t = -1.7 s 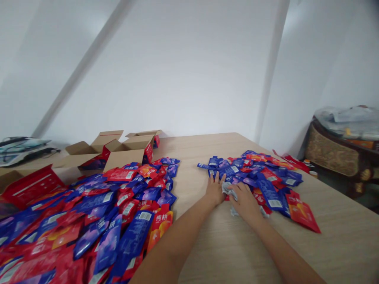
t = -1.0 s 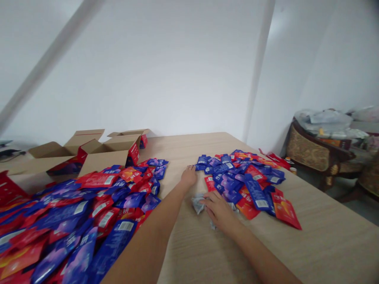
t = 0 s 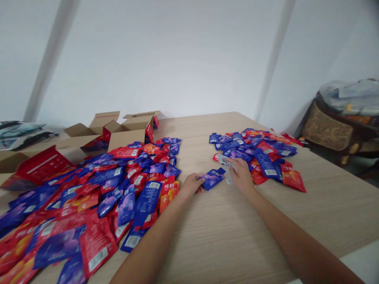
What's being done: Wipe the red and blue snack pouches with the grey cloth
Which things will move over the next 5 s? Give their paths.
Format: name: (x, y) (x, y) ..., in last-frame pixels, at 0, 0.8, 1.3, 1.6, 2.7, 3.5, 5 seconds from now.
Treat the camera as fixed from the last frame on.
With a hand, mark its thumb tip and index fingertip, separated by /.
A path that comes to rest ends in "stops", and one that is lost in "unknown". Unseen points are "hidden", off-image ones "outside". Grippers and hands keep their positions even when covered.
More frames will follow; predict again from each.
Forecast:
grey cloth: (226, 165) (214, 179) (209, 200) (233, 173) (223, 181) (220, 177) (222, 174)
blue snack pouch: (213, 178) (207, 187) (211, 175) (210, 174) (204, 173) hidden hidden
red snack pouch: (217, 158) (217, 158) (217, 158) (217, 158) (217, 158) (217, 158) (209, 171)
left hand: (204, 180)/(206, 181) (207, 187)/(208, 184) (204, 182)/(205, 180) (202, 177)/(204, 176) (198, 168)/(193, 168) (202, 158)/(199, 154) (202, 183)/(203, 170)
right hand: (231, 167)/(225, 160) (216, 182)/(213, 178) (209, 198)/(205, 193) (234, 171)/(232, 170) (228, 178)/(223, 173) (223, 175)/(221, 172) (226, 173)/(221, 169)

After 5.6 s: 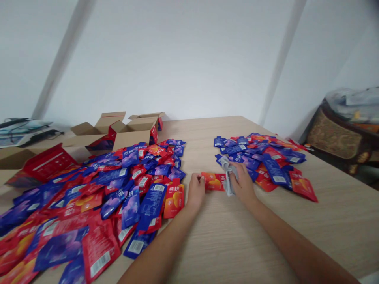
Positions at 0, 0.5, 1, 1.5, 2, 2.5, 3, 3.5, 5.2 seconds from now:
grey cloth: (229, 174) (227, 184) (228, 185) (227, 184) (237, 179) (215, 187) (233, 176) (207, 190) (225, 179)
red snack pouch: (213, 181) (214, 185) (157, 174) (182, 200) (182, 200) (182, 200) (182, 200) (182, 200) hidden
blue snack pouch: (221, 159) (221, 159) (221, 159) (221, 159) (225, 164) (223, 174) (221, 184) hidden hidden
left hand: (203, 178)/(204, 177) (207, 183)/(205, 178) (152, 165)/(154, 164) (178, 181)/(176, 168) (221, 167)/(225, 160) (215, 200)/(216, 189) (211, 190)/(210, 188) unknown
right hand: (231, 173)/(226, 163) (230, 182)/(223, 176) (232, 181)/(226, 174) (232, 179)/(225, 172) (241, 174)/(236, 171) (220, 186)/(213, 178) (239, 176)/(232, 170) (215, 191)/(204, 180) (232, 182)/(222, 173)

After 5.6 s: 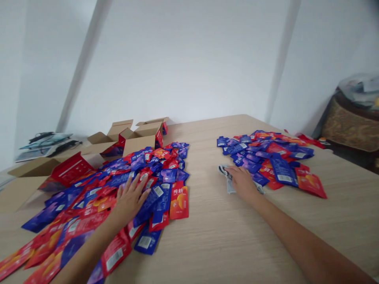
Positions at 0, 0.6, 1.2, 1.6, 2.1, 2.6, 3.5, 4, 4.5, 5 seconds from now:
grey cloth: (228, 179) (258, 157) (221, 185) (212, 200) (226, 180) (216, 189) (230, 173) (224, 180) (225, 174) (226, 179)
blue snack pouch: hidden (256, 181) (209, 200) (207, 202) (201, 205) (209, 188) (220, 203) (224, 204) (214, 187) (138, 188)
right hand: (235, 177)/(225, 169) (268, 158)/(260, 153) (228, 180)/(217, 176) (214, 197)/(207, 195) (228, 180)/(224, 173) (222, 186)/(212, 176) (236, 174)/(227, 164) (230, 179)/(219, 169) (231, 180)/(223, 173) (233, 182)/(224, 174)

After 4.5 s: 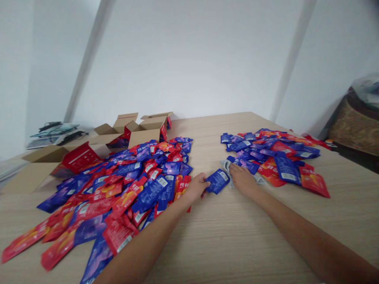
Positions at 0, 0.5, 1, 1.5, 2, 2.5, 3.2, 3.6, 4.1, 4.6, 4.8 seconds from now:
grey cloth: (228, 170) (229, 174) (227, 175) (231, 174) (234, 171) (219, 174) (236, 168) (213, 181) (225, 171) (226, 174) (225, 174)
blue snack pouch: (217, 181) (144, 178) (136, 175) (131, 190) stops
blue snack pouch: hidden hidden hidden (232, 159) (227, 174) (222, 189) (219, 183) (223, 172) (218, 180) (179, 153) (146, 141)
left hand: (211, 183)/(209, 182) (133, 180)/(129, 181) (145, 178)/(139, 169) (220, 166)/(222, 156) (231, 173)/(229, 168) (220, 186)/(223, 181) (212, 193)/(208, 181) (212, 189)/(209, 179) (213, 186)/(214, 181) (178, 156)/(176, 158) (154, 145)/(154, 149)
right hand: (233, 175)/(226, 168) (236, 177)/(227, 169) (236, 175)/(226, 168) (240, 174)/(228, 171) (239, 172)/(231, 163) (225, 179)/(216, 174) (241, 168)/(233, 160) (218, 186)/(209, 178) (229, 175)/(222, 168) stops

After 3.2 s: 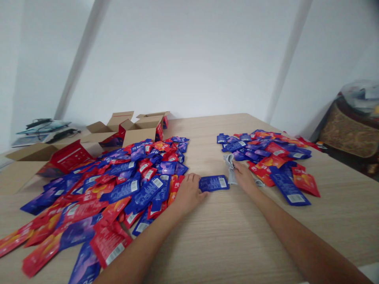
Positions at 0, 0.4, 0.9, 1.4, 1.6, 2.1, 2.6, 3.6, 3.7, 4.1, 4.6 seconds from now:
grey cloth: (231, 168) (207, 182) (220, 171) (221, 175) (219, 174) (225, 175) (232, 164) (231, 169) (234, 168) (232, 166) (225, 172)
blue snack pouch: (214, 183) (218, 172) (213, 180) (174, 153) (140, 140) hidden hidden hidden hidden hidden hidden
left hand: (207, 193)/(203, 182) (207, 189)/(204, 179) (208, 186)/(209, 181) (173, 155)/(170, 158) (148, 144)/(148, 148) (220, 151)/(220, 147) (221, 151)/(225, 149) (210, 177)/(213, 178) (210, 179)/(214, 172) (211, 177)/(214, 173) (214, 180)/(214, 178)
right hand: (235, 169)/(228, 161) (212, 186)/(204, 178) (224, 176)/(217, 168) (227, 176)/(219, 170) (225, 176)/(218, 169) (230, 175)/(223, 169) (240, 169)/(234, 160) (237, 171)/(228, 164) (240, 170)/(232, 164) (236, 168)/(228, 160) (230, 174)/(222, 168)

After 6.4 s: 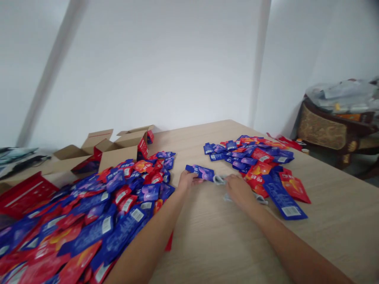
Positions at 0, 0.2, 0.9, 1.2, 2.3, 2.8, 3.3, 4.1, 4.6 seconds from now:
grey cloth: (222, 183) (222, 174) (220, 184) (220, 183) (212, 186) (210, 185) (214, 185) (212, 183) (227, 174)
blue snack pouch: (201, 173) (204, 189) (201, 196) (204, 194) (166, 171) hidden hidden hidden hidden
blue snack pouch: (217, 157) (217, 157) (217, 157) (217, 157) (217, 157) (217, 157) (212, 169) (201, 194) (206, 193)
left hand: (200, 173)/(198, 171) (198, 185)/(199, 185) (192, 187)/(193, 186) (194, 190)/(194, 187) (162, 175)/(157, 172) (191, 161)/(190, 162) unknown
right hand: (229, 181)/(224, 179) (225, 181)/(219, 174) (225, 185)/(218, 177) (223, 184)/(216, 177) (219, 193)/(210, 184) (217, 194)/(207, 185) (213, 192)/(207, 182) (217, 193)/(209, 183) (229, 177)/(224, 173)

